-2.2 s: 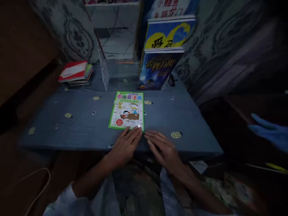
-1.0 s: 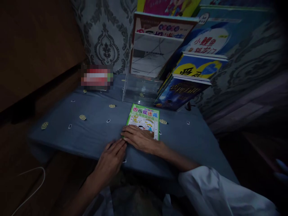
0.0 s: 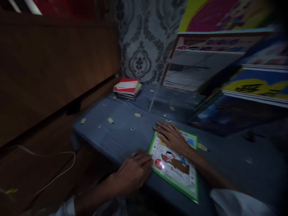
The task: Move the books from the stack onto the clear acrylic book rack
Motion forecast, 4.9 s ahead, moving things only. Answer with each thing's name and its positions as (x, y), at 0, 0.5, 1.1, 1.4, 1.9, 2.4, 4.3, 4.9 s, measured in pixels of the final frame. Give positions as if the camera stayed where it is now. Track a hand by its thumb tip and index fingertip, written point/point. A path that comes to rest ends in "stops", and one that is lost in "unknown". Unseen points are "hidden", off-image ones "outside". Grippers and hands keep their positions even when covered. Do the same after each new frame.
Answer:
green picture book: (175, 159) (175, 159) (175, 159) (175, 159) (175, 159) (189, 162) (256, 179) (233, 137)
left hand: (150, 170)/(154, 164) (159, 136)/(160, 134) (163, 131)/(165, 126) (161, 131)/(165, 126) (159, 130)/(165, 126) (170, 135)/(162, 127) (181, 154)/(180, 148) (166, 131)/(164, 127)
right hand: (157, 133)/(152, 128) (162, 132)/(156, 124) (180, 144)/(178, 133) (179, 157)/(178, 144) (178, 175)/(174, 163) (172, 177)/(176, 165) (221, 168)/(205, 163) (211, 145)/(205, 143)

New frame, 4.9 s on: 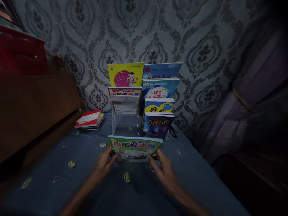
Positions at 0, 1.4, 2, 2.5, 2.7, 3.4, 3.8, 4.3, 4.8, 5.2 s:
green picture book: (135, 149) (125, 99) stops
left hand: (120, 155)/(119, 151) (113, 98)/(113, 98) (112, 94)/(114, 98) (113, 94)/(115, 97) (113, 94)/(115, 97) (114, 90)/(117, 94) (114, 93)/(116, 95) (114, 92)/(115, 95) (113, 93)/(115, 95) (113, 95)/(114, 94)
right hand: (148, 154)/(147, 153) (141, 94)/(140, 89) (138, 88)/(138, 87) (137, 92)/(134, 82) (136, 93)/(135, 82) (136, 92)/(137, 80) (136, 95)/(137, 83) (135, 99)/(134, 87) (130, 120)/(127, 109) (128, 149)/(125, 138)

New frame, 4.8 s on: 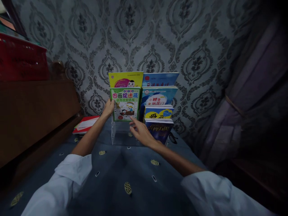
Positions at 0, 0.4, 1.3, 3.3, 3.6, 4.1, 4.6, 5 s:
red picture book: (86, 124) (86, 124) (87, 124) hidden (112, 179) (128, 182) stops
left hand: (113, 99)/(115, 101) (112, 101)/(114, 101) (97, 130)/(93, 125) unknown
right hand: (131, 127)/(127, 116) (129, 157)/(125, 145) (128, 168)/(126, 161) (105, 185)/(98, 188) (119, 181)/(113, 180) (136, 173)/(130, 166) (137, 171)/(133, 164) (137, 171)/(134, 164)

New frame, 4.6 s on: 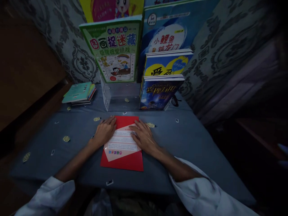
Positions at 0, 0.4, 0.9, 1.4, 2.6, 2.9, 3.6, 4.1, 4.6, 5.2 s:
left hand: (115, 125)/(117, 119) (118, 124)/(120, 119) (131, 124)/(138, 119) (131, 121)/(138, 117) (132, 146)/(138, 135) (136, 176)/(147, 167) (111, 127)/(117, 121) (110, 124)/(117, 119) (112, 126)/(117, 121) (111, 126)/(114, 121)
right hand: (132, 134)/(129, 127) (132, 134)/(129, 127) (134, 133)/(130, 127) (135, 129)/(131, 124) (138, 124)/(135, 118) (138, 124)/(135, 118) (133, 127)/(130, 123) (107, 147)/(104, 141) (105, 172)/(98, 164) (132, 132)/(129, 126)

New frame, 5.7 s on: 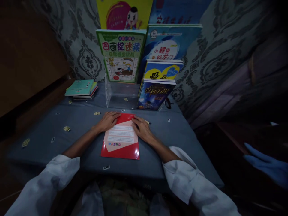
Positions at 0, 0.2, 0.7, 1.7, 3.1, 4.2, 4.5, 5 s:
red picture book: (122, 136) (122, 136) (122, 136) (122, 136) (122, 136) (129, 154) (131, 130) (127, 135)
left hand: (117, 119)/(122, 115) (123, 118)/(129, 115) (130, 117)/(136, 114) (131, 159)/(141, 156) (111, 158)/(112, 145) (101, 159)/(112, 146) (107, 128)/(114, 127) (113, 124)/(113, 118)
right hand: (133, 124)/(130, 119) (133, 124)/(130, 119) (134, 122)/(130, 120) (136, 121)/(131, 117) (122, 129)/(119, 122) (153, 162)/(145, 150) (153, 137)/(146, 132) (142, 126)/(140, 123)

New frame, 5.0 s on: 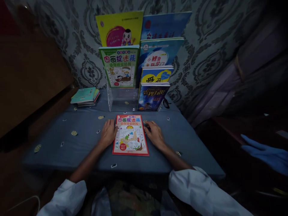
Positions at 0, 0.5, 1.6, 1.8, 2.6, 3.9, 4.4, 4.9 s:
left hand: (117, 126)/(117, 121) (118, 125)/(120, 120) (135, 121)/(141, 116) (136, 122)/(141, 117) (137, 123)/(143, 121) (140, 144)/(149, 142) (139, 160)/(149, 158) (126, 137)/(134, 134)
right hand: (144, 127)/(141, 124) (143, 127)/(139, 126) (145, 125)/(140, 124) (145, 125)/(140, 123) (145, 126)/(139, 123) (150, 142)/(143, 140) (153, 157)/(145, 153) (146, 148)/(139, 145)

